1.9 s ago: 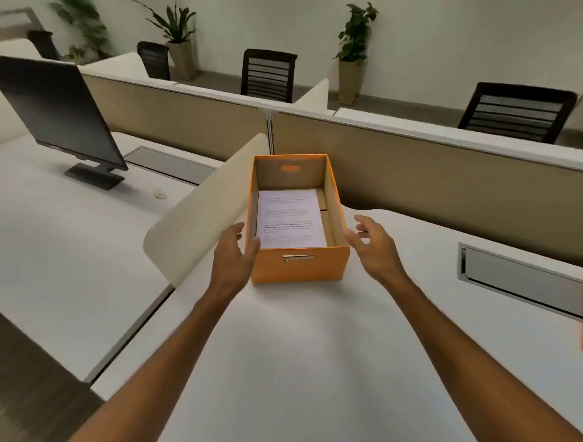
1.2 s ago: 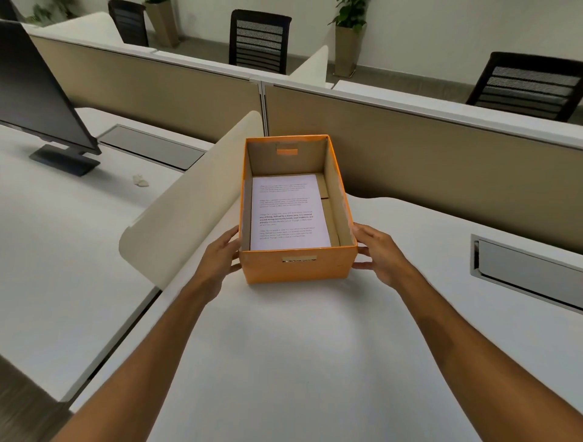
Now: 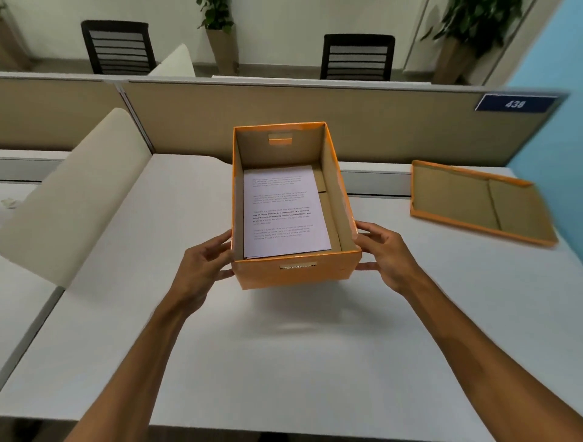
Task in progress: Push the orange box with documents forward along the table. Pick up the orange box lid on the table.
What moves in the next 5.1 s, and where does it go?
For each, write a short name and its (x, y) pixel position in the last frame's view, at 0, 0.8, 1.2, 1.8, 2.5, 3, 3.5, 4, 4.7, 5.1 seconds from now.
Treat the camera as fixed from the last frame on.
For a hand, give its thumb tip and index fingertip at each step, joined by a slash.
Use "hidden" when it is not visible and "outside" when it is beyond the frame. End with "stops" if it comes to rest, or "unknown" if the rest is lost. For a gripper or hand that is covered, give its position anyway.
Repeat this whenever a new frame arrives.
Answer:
orange cardboard box with documents: (291, 208) (375, 280) (377, 293) (360, 274) stops
orange box lid: (478, 202) (478, 202) (478, 202) (478, 202) (478, 202) (478, 202) (481, 200) (469, 203) (473, 188) (480, 162)
left hand: (237, 248)/(235, 230) (346, 353)/(330, 318) (347, 371)/(333, 334) (346, 371)/(322, 330) (472, 320)/(464, 289) (521, 234)/(509, 213) (467, 215)/(439, 199) (441, 209)/(419, 209) (459, 183)/(438, 167) (472, 157)/(451, 142)
right hand: (353, 231)/(351, 219) (482, 344)/(469, 320) (479, 369)/(468, 343) (487, 367)/(480, 347) (558, 337)/(550, 323) (580, 263)/(574, 255) (552, 241)/(566, 231) (540, 235)/(564, 231) (549, 232)/(559, 228) (549, 218)/(574, 197)

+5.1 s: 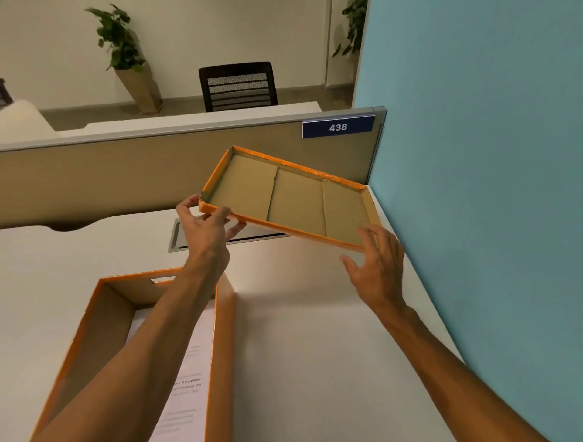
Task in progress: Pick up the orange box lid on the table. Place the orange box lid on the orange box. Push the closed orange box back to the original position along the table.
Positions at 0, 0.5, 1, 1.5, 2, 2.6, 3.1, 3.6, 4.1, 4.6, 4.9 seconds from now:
orange box lid: (291, 199) (267, 197) (234, 152) (205, 214) (155, 316) (146, 374) (156, 374) (159, 374) (168, 370) (176, 375) (178, 379)
left hand: (231, 211)/(204, 197) (177, 180)/(139, 157) (144, 278)/(129, 239) (51, 347)/(79, 308) outside outside outside outside (26, 405)/(34, 373) (61, 310)/(78, 310) (74, 295)/(88, 304)
right hand: (340, 258)/(359, 232) (307, 251)/(316, 239) (268, 269)/(290, 256) (256, 344)/(269, 302) (218, 388)/(234, 350) (171, 441)/(198, 407) (183, 438)/(204, 408) (182, 438)/(206, 408) (191, 371)/(224, 346) (199, 285)/(214, 280) (204, 271)/(214, 271)

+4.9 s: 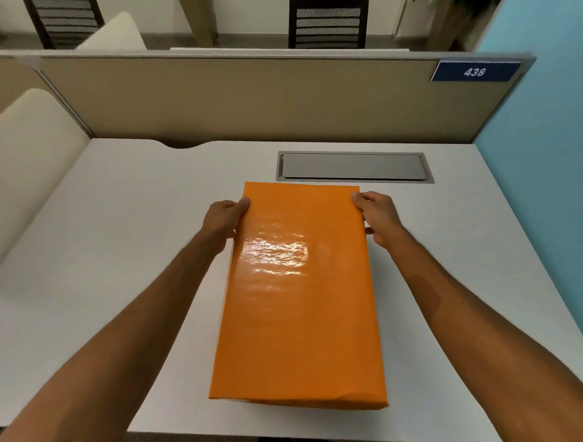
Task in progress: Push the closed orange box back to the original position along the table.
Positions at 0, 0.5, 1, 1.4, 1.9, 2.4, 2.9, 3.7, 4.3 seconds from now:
orange cardboard box with documents: hidden hidden hidden hidden (291, 413) (264, 389) (149, 329) (36, 226) (47, 213)
orange box lid: (301, 287) (301, 289) (300, 287) (301, 288) (299, 292) (265, 265) (154, 218) (62, 157) (72, 150)
left hand: (247, 194)/(245, 206) (249, 198)/(242, 206) (243, 228)/(231, 224) (241, 277)/(229, 264) (239, 292)/(232, 270) (202, 271)/(192, 246) (87, 235)/(82, 209) (11, 161)/(15, 151) (23, 152)/(28, 145)
right hand: (354, 193)/(354, 197) (352, 194)/(353, 200) (354, 223)/(365, 214) (359, 278)/(365, 263) (356, 298)/(365, 275) (324, 273)/(336, 243) (205, 217)/(233, 194) (92, 156)/(126, 148) (102, 148)/(131, 144)

